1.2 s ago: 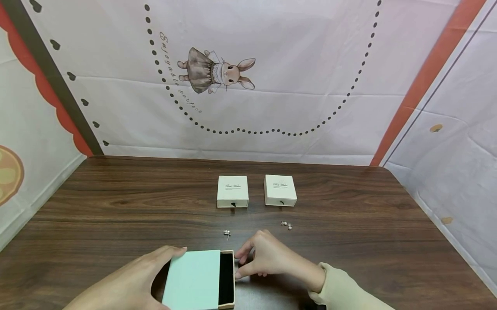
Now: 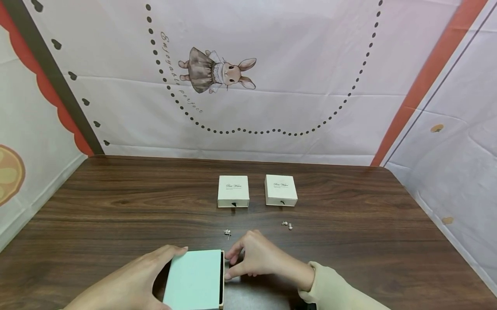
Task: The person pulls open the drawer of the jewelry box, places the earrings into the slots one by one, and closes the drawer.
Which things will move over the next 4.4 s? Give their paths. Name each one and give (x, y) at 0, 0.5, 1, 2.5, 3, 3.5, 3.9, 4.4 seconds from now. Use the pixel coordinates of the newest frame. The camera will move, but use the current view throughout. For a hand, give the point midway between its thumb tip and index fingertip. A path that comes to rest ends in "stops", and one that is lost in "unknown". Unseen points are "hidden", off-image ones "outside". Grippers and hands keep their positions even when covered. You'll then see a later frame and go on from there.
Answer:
left hand: (180, 280) (180, 280) (179, 279) (189, 235) (196, 216) (199, 204) (201, 195) (203, 188)
right hand: (222, 272) (219, 272) (218, 272) (225, 240) (228, 225) (229, 216) (230, 213) (232, 212)

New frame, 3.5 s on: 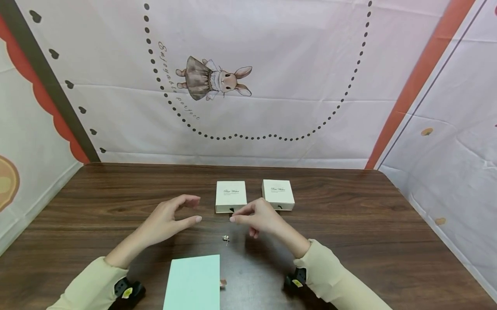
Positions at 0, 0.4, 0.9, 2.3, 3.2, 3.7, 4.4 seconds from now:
left hand: (197, 209) (199, 201) (201, 194) (212, 191) (220, 192) (220, 193) unknown

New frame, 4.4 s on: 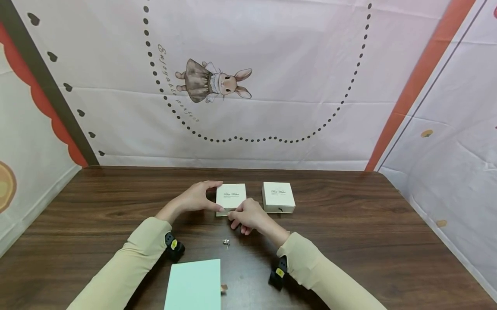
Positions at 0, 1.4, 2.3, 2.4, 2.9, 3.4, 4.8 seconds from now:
right hand: (226, 221) (228, 226) (228, 229) (228, 230) (228, 232) (228, 234) (229, 239)

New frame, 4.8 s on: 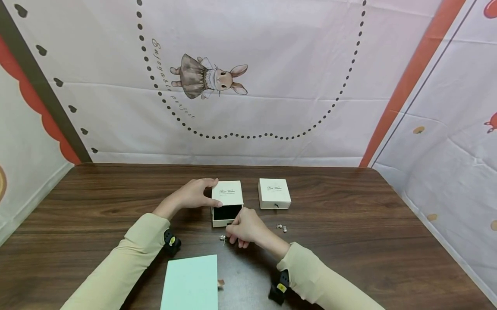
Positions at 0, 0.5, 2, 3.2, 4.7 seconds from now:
right hand: (225, 236) (226, 238) (216, 245) (215, 246) (222, 241)

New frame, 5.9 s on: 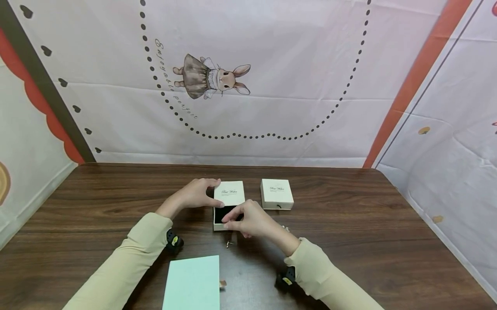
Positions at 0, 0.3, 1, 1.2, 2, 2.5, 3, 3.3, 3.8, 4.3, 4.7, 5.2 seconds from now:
small silver stud earring: (224, 224) (226, 218) (227, 210) (227, 210) (224, 211) hidden hidden hidden hidden (224, 216) stops
right hand: (220, 225) (222, 222) (221, 213) (219, 214) (219, 214) (216, 215) (216, 217) (217, 217) (217, 218) (219, 218) (223, 229) (224, 237)

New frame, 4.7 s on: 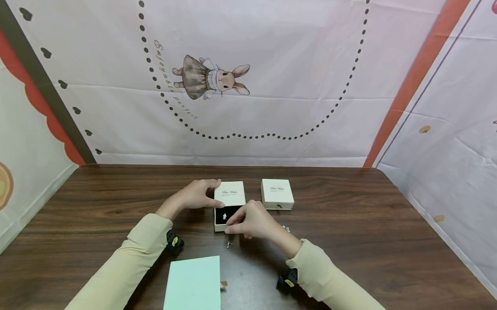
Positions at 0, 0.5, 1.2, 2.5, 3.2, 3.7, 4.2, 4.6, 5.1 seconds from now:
small silver stud earring: (228, 245) (228, 245) (228, 245) (226, 246) (228, 249) (228, 242) (228, 237) (231, 230) (232, 222)
right hand: (223, 230) (224, 238) (225, 241) (223, 250) (227, 252) (226, 245) (225, 240) (227, 233) (228, 225)

